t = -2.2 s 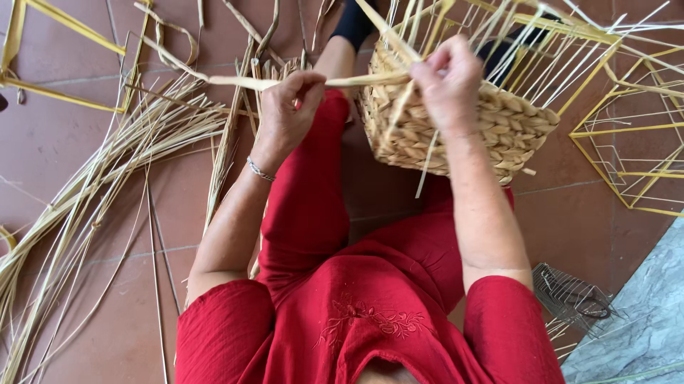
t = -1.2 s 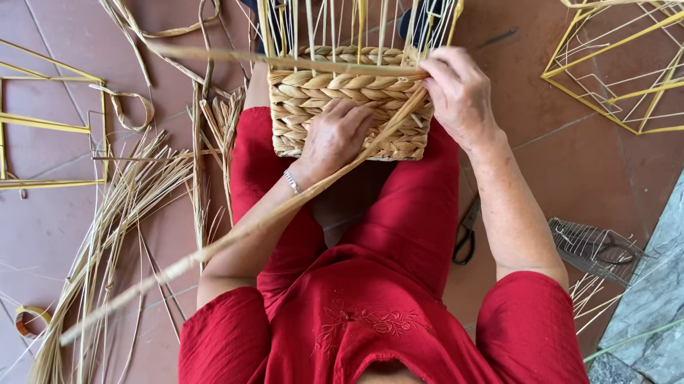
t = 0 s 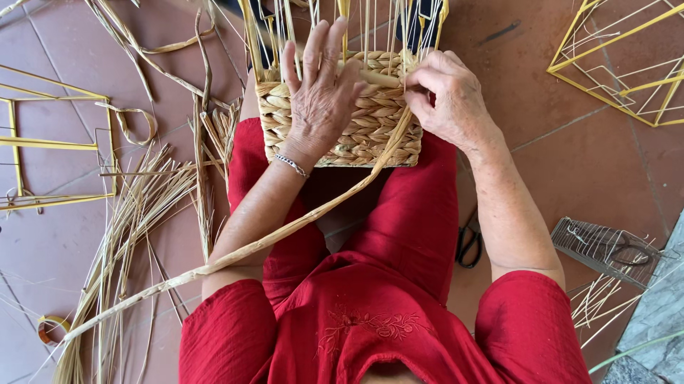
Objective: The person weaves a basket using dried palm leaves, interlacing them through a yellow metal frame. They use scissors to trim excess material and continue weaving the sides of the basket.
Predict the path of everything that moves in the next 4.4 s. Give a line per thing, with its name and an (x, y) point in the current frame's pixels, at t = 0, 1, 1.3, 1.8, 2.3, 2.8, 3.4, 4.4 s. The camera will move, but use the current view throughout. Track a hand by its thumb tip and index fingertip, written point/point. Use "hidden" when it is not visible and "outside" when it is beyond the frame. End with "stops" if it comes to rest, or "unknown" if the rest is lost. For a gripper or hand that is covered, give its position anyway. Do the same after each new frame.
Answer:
long dried palm leaf strand: (278, 235) (235, 64) (349, 21) (290, 106) (216, 143) (277, 98) (259, 103) (324, 90)
short dried palm leaf strand: (374, 78) (242, 112) (239, 111) (371, 122) (265, 155) (348, 113) (359, 31) (338, 113)
left hand: (367, 83)/(356, 59) (373, 81)/(373, 70) (392, 59)/(388, 44) (361, 96)/(386, 87) (338, 96)/(332, 87) (327, 126)/(325, 119) (372, 57)/(365, 56) (336, 140)/(316, 109)
right hand: (408, 91)/(409, 84) (404, 89)/(401, 76) (408, 79)/(408, 66) (401, 66)/(395, 66) (388, 65)/(395, 77) (382, 58)/(378, 51) (390, 72)/(392, 61) (372, 63)/(385, 50)

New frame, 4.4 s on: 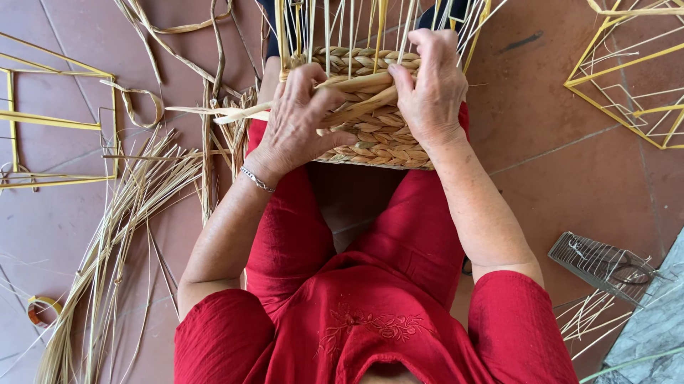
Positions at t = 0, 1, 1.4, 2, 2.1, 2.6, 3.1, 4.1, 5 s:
woven basket with yellow metal frame: (366, 98) (368, 94) (368, 94) (364, 98) (365, 98) (365, 101) (376, 100) (395, 97) (397, 99)
long dried palm leaf strand: (342, 85) (385, 1) outside (407, 16) (410, 16) (352, 40) (320, 34) (240, 120) (356, 116)
short dried palm leaf strand: (353, 110) (334, 110) (362, 88) (349, 99) (350, 102) (328, 118) (337, 120) (320, 123) (287, 86)
left hand: (349, 137)/(332, 103) (366, 37)/outside (352, 44)/(343, 44) (341, 86)/(331, 74) (338, 80)/(335, 73) (303, 93)/(284, 80) (263, 79)/(268, 74) (284, 116)/(310, 118) (369, 112)/(359, 86)
right hand: (392, 61)/(407, 49) (373, 67)/(378, 66) (384, 56)/(395, 16) (359, 65)/(376, 68) (358, 64)/(375, 66) (388, 69)/(393, 60) (449, 89)/(464, 68) (393, 97)/(386, 75) (380, 82)/(377, 84)

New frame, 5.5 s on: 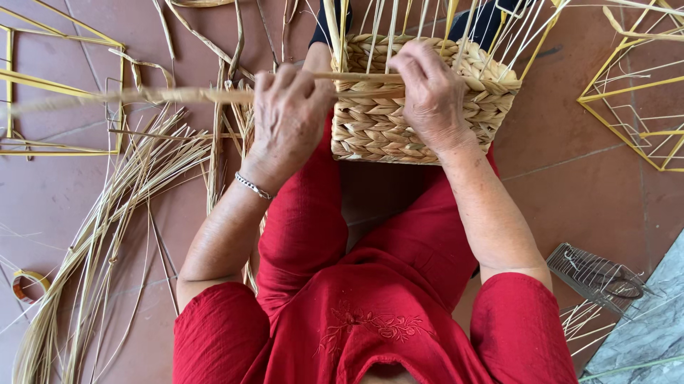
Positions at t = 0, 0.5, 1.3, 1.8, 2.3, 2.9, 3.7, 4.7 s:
woven basket with yellow metal frame: (422, 98) (422, 97) (419, 98) (419, 98) (423, 98) (411, 106) (405, 98) (420, 98)
long dried palm leaf strand: (203, 95) (366, 20) (352, 81) (259, 125) (265, 109) (336, 126) (316, 127) (265, 136)
short dried palm leaf strand: (353, 77) (290, 110) (349, 114) (326, 116) (379, 40) (336, 90) (323, 77) (283, 70)
bent dried palm leaf strand: hidden hidden hidden hidden hidden hidden (238, 94) (280, 78)
left hand: (327, 90)/(326, 85) (387, 59)/(383, 48) (331, 83)/(325, 61) (359, 97)/(356, 79) (385, 50)/(377, 46) (321, 88)/(306, 83) (256, 104)/(256, 102) (372, 81)/(357, 79)
right hand: (406, 56)/(395, 59) (401, 74)/(404, 70) (392, 60)/(392, 65) (384, 74)/(375, 70) (397, 71)/(403, 61) (367, 83)/(370, 85) (379, 74)/(379, 77) (382, 86)/(387, 86)

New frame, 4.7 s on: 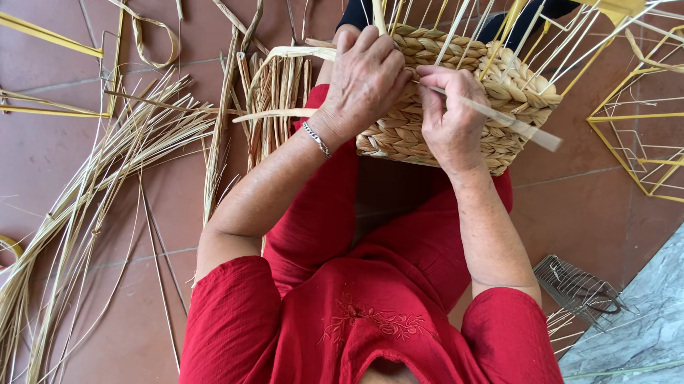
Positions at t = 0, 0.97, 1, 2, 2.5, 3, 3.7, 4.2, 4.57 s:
long dried palm leaf strand: (289, 112) (414, 17) (417, 16) (415, 8) (403, 2) (339, 9) (374, 123) (262, 112) (296, 89)
short dried palm leaf strand: (318, 44) hidden hidden (372, 113) (367, 104) (355, 84) (361, 79) hidden hidden
bent dried palm leaf strand: (315, 52) (295, 75) (295, 79) (210, 160) (271, 150) (263, 128) (295, 161) (268, 89) (284, 73)
left hand: (411, 72)/(397, 67) (380, 48)/(382, 31) (381, 44)/(380, 28) (352, 62)/(369, 43) (379, 36)/(384, 10) (303, 41)/(312, 53) (350, 148)/(364, 141) (357, 112)/(346, 60) (373, 108)/(360, 84)
right hand: (422, 79)/(429, 80) (411, 55)/(422, 38) (414, 52)/(428, 32) (414, 53)/(419, 47) (399, 63)/(403, 52) (401, 67)/(405, 44) (400, 65)/(402, 38) (395, 65)/(396, 43) (401, 64)/(393, 44)

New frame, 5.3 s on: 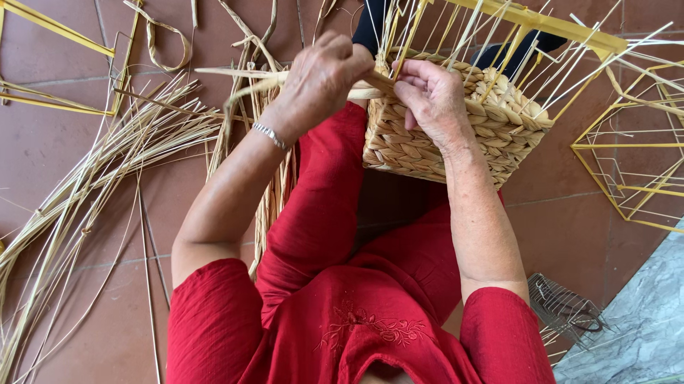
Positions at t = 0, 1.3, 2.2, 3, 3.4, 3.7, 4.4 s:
woven basket with yellow metal frame: (457, 115) (453, 110) (453, 111) (453, 110) (450, 112) (449, 109) (427, 107)
bent dried palm leaf strand: (273, 80) (403, 110) (427, 132) (423, 152) (370, 109) (317, 125) (395, 112)
left hand: (371, 62)/(364, 61) (393, 114)/(382, 73) (507, 100)/(513, 93) (491, 161)/(520, 138) (467, 108)/(461, 100) (410, 102)/(409, 95) (252, 84)/(254, 82)
right hand: (400, 84)/(397, 70) (535, 121)/(571, 94) (537, 108)/(541, 109) (516, 112)/(522, 114) (524, 107)/(523, 108) (527, 107)/(527, 105) (522, 107)/(528, 107)

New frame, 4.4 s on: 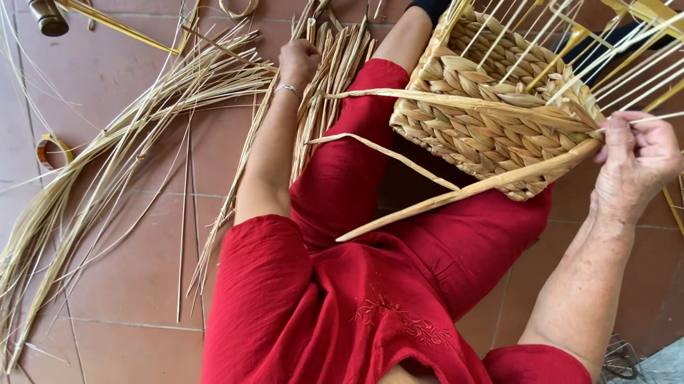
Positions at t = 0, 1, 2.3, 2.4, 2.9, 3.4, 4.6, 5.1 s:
woven basket with yellow metal frame: (497, 101) (518, 102) (527, 106) (521, 105) (522, 106) (522, 109) (526, 109) (518, 107)
bent dried palm leaf strand: (460, 102) (434, 71) hidden hidden hidden hidden hidden hidden
tapered dried palm leaf strand: (310, 32) (676, 138) (393, 76) (378, 78) (378, 85) (377, 100) (390, 76) outside
left hand: (315, 55)/(318, 52) (586, 96)/(594, 85) (558, 109)/(567, 99) (565, 99)/(572, 86) (586, 81)/(586, 68) (539, 102)/(615, 62) (497, 112)/(491, 108) (539, 96)/(569, 88)
right hand: (614, 117)/(622, 118) (617, 123)/(628, 127) (607, 128)/(611, 110) (574, 139)/(592, 115) (604, 109)/(614, 99) (583, 115)/(582, 111) (597, 103)/(592, 94) (579, 105)/(590, 97)

